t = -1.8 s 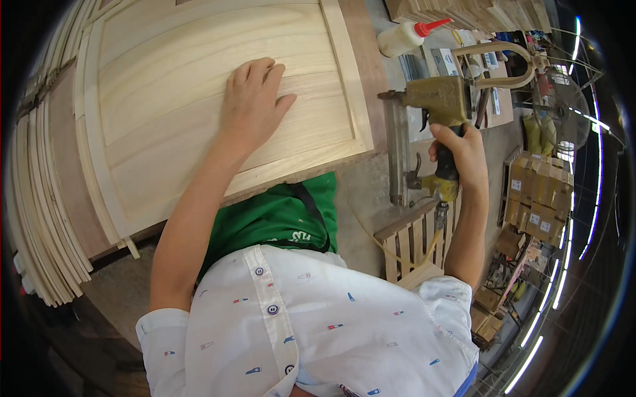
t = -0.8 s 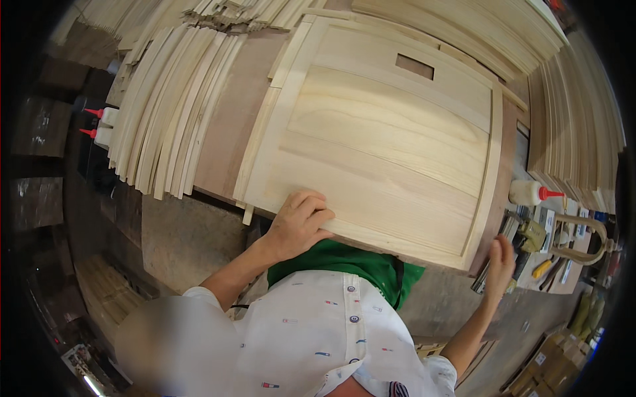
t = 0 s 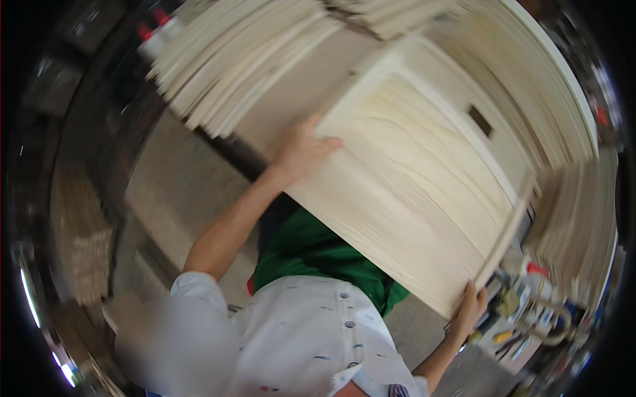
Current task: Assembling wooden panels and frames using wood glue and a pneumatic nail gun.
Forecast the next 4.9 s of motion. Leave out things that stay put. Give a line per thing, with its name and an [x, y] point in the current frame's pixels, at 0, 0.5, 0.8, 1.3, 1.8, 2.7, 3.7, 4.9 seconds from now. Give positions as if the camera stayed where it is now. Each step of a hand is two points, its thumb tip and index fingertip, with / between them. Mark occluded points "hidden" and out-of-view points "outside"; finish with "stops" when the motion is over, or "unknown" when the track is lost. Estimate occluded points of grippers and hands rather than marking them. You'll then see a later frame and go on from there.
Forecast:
framed wooden panel with cutout: [412, 174] [141, 202] [160, 219] [169, 209] [208, 192] stops
wooden board with rectangular cutout: hidden hidden hidden hidden hidden [611, 258] [614, 186] [464, 124]
left hand: [336, 142]/[324, 124] [148, 256]/[153, 258] [178, 283]/[185, 290] [181, 264]/[178, 271] [197, 258]/[193, 254] [340, 248]/[344, 238] [394, 246]/[401, 239] [422, 108]/[426, 98]
right hand: [471, 282]/[471, 280] [279, 189]/[287, 173] [245, 198]/[253, 190] [249, 195]/[254, 179] [266, 186]/[269, 178] unknown

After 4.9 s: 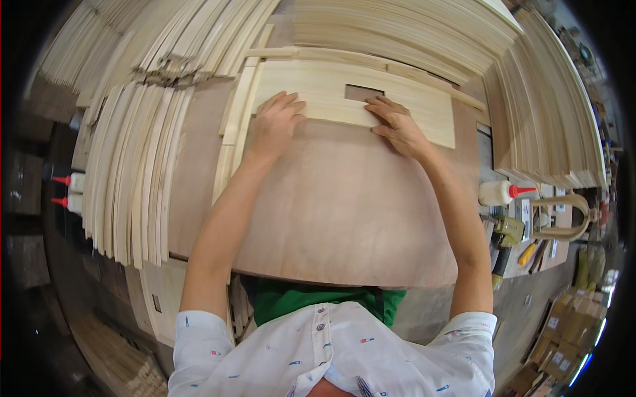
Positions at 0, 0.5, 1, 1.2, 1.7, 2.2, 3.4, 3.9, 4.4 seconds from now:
plain wooden board: outside outside outside outside [356, 161] [347, 169] [331, 253] [351, 248] [280, 257]
left hand: [301, 117]/[300, 104] outside outside outside [240, 175]/[231, 153] [254, 172]/[241, 151] [264, 264]/[255, 242] [327, 274]/[330, 237] [333, 262]/[336, 232]
right hand: [375, 130]/[369, 106] [518, 36]/[516, 33] [503, 19]/[506, 23] [522, 20]/[524, 19] [470, 206]/[473, 192] [453, 196]/[457, 186] [442, 262]/[447, 254] [455, 244]/[464, 233] [499, 202]/[513, 200]

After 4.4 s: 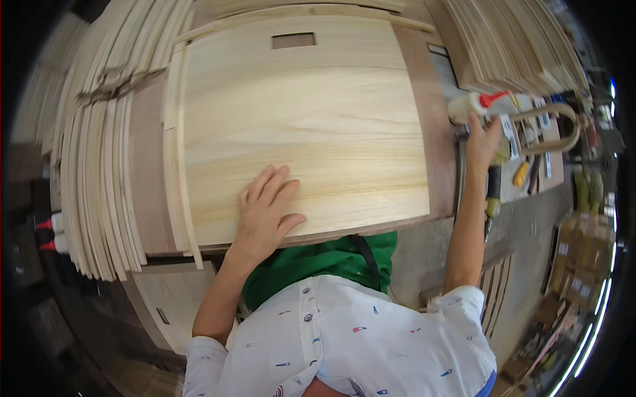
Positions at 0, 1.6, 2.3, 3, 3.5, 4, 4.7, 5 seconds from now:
white glue bottle with red nozzle: [467, 107] [460, 101] [283, 203] [225, 190] [355, 112] [455, 142] [457, 137] [375, 117]
left hand: [300, 217]/[294, 184] [269, 235]/[269, 218] [326, 208]/[286, 155] [239, 195]/[231, 156] [317, 232]/[304, 198] [300, 237]/[290, 203] [302, 235]/[290, 202] [305, 233]/[292, 201]
right hand: [472, 115]/[487, 111] [448, 108]/[469, 101] [324, 197]/[288, 152] [294, 170]/[262, 144] [400, 97]/[355, 75] [479, 138]/[461, 125] [476, 135]/[456, 122] [419, 115]/[385, 88]

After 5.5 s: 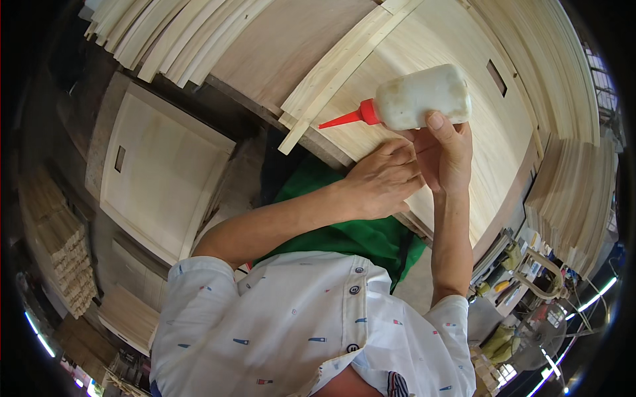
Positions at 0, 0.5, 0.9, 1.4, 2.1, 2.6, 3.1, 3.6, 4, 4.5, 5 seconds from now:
white glue bottle with red nozzle: [419, 99] [421, 103] [415, 104] [422, 95] [461, 57] [476, 40] [489, 20] [496, 8] [496, 9] [525, 53] [548, 113]
right hand: [434, 111]/[429, 82] [428, 119]/[430, 86] [417, 121]/[424, 88] [424, 112]/[431, 78] [464, 62]/[465, 45] [478, 42]/[478, 29] [491, 19]/[491, 12] [496, 4]/[498, 2] [494, 5]/[503, 3] [524, 48]/[533, 48] [546, 109]/[554, 109]

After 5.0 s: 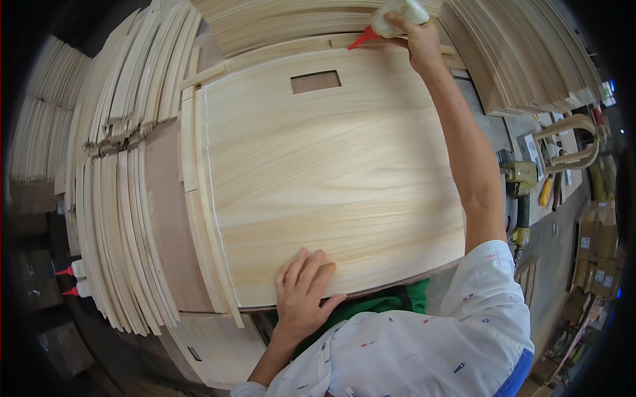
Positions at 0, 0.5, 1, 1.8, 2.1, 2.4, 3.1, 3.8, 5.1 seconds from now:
white glue bottle with red nozzle: [399, 16] [452, 32] [462, 46] [488, 98] [499, 124] [504, 146] [516, 218] [426, 239] [432, 254]
left hand: [344, 297]/[331, 271] [336, 298]/[325, 270] [333, 296]/[323, 268] [332, 287]/[323, 259] [333, 286]/[324, 259] [332, 286]/[325, 258] [331, 283]/[324, 255] [239, 233]/[238, 195] [234, 236]/[233, 195]
right hand: [390, 18]/[397, 4] [450, 28]/[456, 19] [461, 40]/[463, 34] [491, 93]/[492, 81] [503, 122]/[503, 108] [506, 146]/[504, 133] [519, 223]/[520, 204] [432, 257]/[426, 219] [424, 273]/[438, 240]

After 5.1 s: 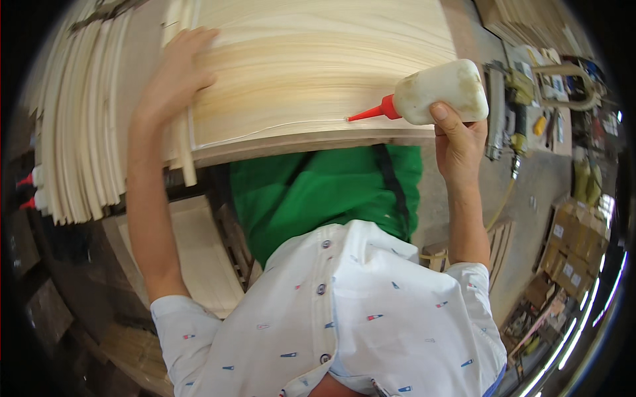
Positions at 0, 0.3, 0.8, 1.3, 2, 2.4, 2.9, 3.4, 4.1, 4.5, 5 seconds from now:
white glue bottle with red nozzle: [437, 94] [494, 123] [531, 149] [534, 66] [492, 45] [498, 40] stops
thin wooden strip: hidden hidden hidden hidden hidden outside outside outside [191, 4] [174, 25] [167, 24]
left hand: [204, 77]/[214, 31] [192, 81]/[201, 36] [185, 82]/[198, 35] [196, 88]/[205, 44] [207, 88]/[210, 52] [153, 14]/[149, 4] outside [107, 50]/[114, 47] [229, 167]/[214, 151] [237, 172]/[220, 158] [222, 174]/[200, 154]
right hand: [432, 105]/[443, 77] [490, 131]/[501, 109] [534, 152]/[538, 139] [543, 63]/[539, 55] [486, 30]/[483, 20] [481, 65]/[479, 59] [481, 101]/[480, 97] [408, 44]/[403, 34] [218, 31]/[221, 24] [214, 45]/[220, 34] [203, 37]/[215, 14]

